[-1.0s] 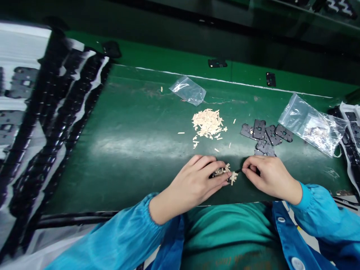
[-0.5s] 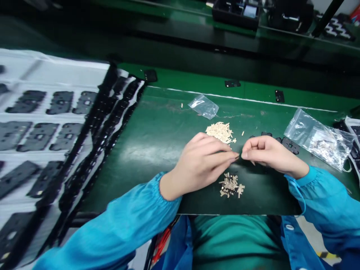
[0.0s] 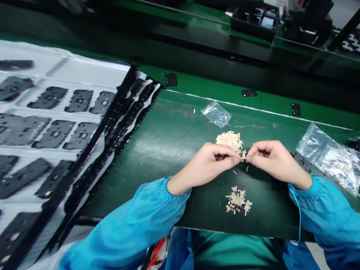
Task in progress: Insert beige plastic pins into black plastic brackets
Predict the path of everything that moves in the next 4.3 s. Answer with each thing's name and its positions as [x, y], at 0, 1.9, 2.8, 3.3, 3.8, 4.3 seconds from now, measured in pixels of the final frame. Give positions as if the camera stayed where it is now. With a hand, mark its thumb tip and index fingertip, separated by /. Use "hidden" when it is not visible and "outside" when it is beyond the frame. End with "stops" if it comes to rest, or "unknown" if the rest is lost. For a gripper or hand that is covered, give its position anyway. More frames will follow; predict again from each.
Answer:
small black and beige insert: [244, 157] [245, 166] [239, 161] [237, 162] [238, 166] [238, 160]
left hand: [239, 161]/[243, 163] [240, 171]/[243, 171] [239, 169]/[240, 167] [238, 166]/[238, 170] [235, 172]/[237, 176] [234, 170]/[247, 148]
right hand: [248, 161]/[248, 164] [247, 166]/[248, 166] [239, 159]/[243, 161] [243, 163]/[240, 165] [250, 156]/[255, 162] [239, 169]/[239, 169]

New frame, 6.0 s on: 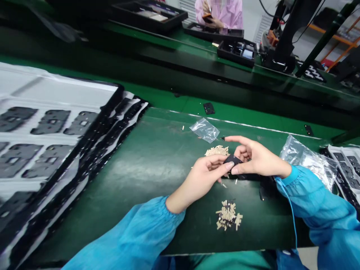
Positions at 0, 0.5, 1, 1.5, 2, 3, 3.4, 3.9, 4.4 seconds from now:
black plastic bracket: [233, 162] [230, 153] [214, 153] [218, 159] [219, 159] [223, 166] [226, 168] [223, 164] [220, 161]
small black and beige insert: [223, 138] [240, 135] [234, 155] [231, 166] [230, 167] [232, 163] [232, 168] [235, 166] [233, 169]
left hand: [235, 165]/[235, 165] [229, 163]/[228, 155] [219, 153]/[219, 156] [221, 159]/[223, 163] [221, 161]/[222, 171] [226, 169]/[229, 171] [228, 172]/[233, 173] [224, 166]/[224, 146] [222, 164]/[220, 149]
right hand: [232, 173]/[225, 140] [236, 156]/[241, 138] [234, 158]/[235, 155] [236, 168]/[233, 169] [236, 164]/[235, 172] [237, 164]/[235, 163] [236, 168]/[234, 172] [244, 167]/[241, 172] [239, 172]/[238, 178]

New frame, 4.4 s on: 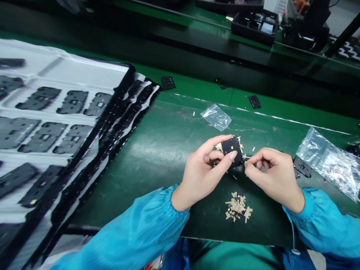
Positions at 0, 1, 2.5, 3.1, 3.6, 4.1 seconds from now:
black plastic bracket: [232, 151] [207, 148] [238, 163] [230, 153] stops
small black and beige insert: [245, 160] [256, 156] [245, 143] [247, 151] [243, 159] [243, 162]
left hand: [233, 154]/[231, 138] [216, 150]/[224, 140] [232, 158]/[232, 150] [228, 151]/[228, 136] [226, 153]/[226, 136] [226, 154]/[227, 136]
right hand: [252, 164]/[250, 170] [256, 156]/[259, 159] [246, 164]/[247, 146] [251, 156]/[250, 154] [250, 165]/[249, 168] [249, 166]/[251, 173]

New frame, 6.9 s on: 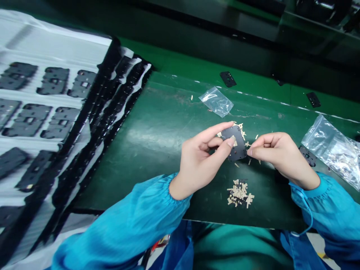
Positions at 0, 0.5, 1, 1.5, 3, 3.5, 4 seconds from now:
black plastic bracket: [234, 143] [236, 141] [237, 142] hidden [271, 97] [296, 80] [296, 80]
black plastic bracket: [277, 79] [277, 79] [277, 79] [277, 79] [277, 79] [312, 87] [267, 123]
left hand: [233, 141]/[236, 123] [233, 139]/[234, 123] [231, 139]/[234, 122] [229, 139]/[231, 121] [240, 134]/[225, 115] [241, 137]/[240, 127] [238, 136]/[239, 130]
right hand: [246, 154]/[249, 157] [246, 153]/[249, 156] [239, 157]/[250, 155] [237, 163]/[244, 155] [258, 109]/[268, 122] [306, 86]/[310, 85] [269, 123]/[272, 118]

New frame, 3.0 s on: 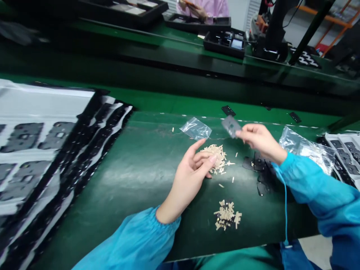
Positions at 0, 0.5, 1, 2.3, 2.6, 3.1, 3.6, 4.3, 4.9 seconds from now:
black plastic bracket: [231, 126] [245, 113] stops
black plastic bracket: [265, 106] [275, 105] [242, 141] [240, 144] stops
small black and beige insert: hidden hidden hidden [233, 212] [236, 188] [222, 170] [227, 173] [223, 169] [223, 168]
left hand: [217, 156]/[204, 141] [220, 159]/[219, 150] [217, 158]/[218, 152] [235, 213]/[219, 213] [231, 191]/[241, 189] [218, 167]/[222, 168] [224, 176]/[227, 173] [218, 171]/[221, 178] [219, 171]/[224, 170]
right hand: [232, 132]/[242, 140] [271, 104]/[274, 103] [246, 140]/[248, 135] [242, 193]/[244, 196] [237, 193]/[240, 193] [233, 177]/[232, 176] [227, 174]/[231, 175] [226, 173]/[226, 174] [228, 169]/[225, 172]

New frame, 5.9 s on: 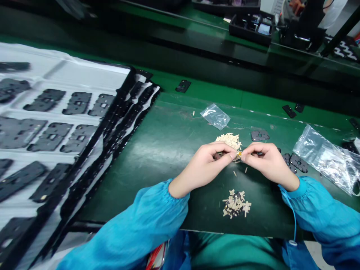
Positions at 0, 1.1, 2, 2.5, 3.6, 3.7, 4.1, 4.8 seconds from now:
black plastic bracket: hidden hidden hidden hidden [239, 148] [237, 146] [231, 142] [234, 140]
small black and beige insert: [239, 154] [238, 161] [239, 155] [248, 151] [250, 123] [249, 123] [247, 150] [238, 165]
left hand: [235, 154]/[238, 159] [234, 160]/[233, 164] [235, 158]/[239, 160] [231, 138]/[231, 141] [230, 140]/[236, 129] [242, 149]/[243, 146] [238, 143]/[229, 131] [240, 145]/[242, 148]
right hand: [242, 158]/[240, 160] [245, 162]/[242, 169] [242, 158]/[241, 154] [251, 149]/[252, 153] [247, 152]/[249, 125] [247, 151]/[249, 126] [252, 151]/[250, 152] [241, 165]/[243, 167]

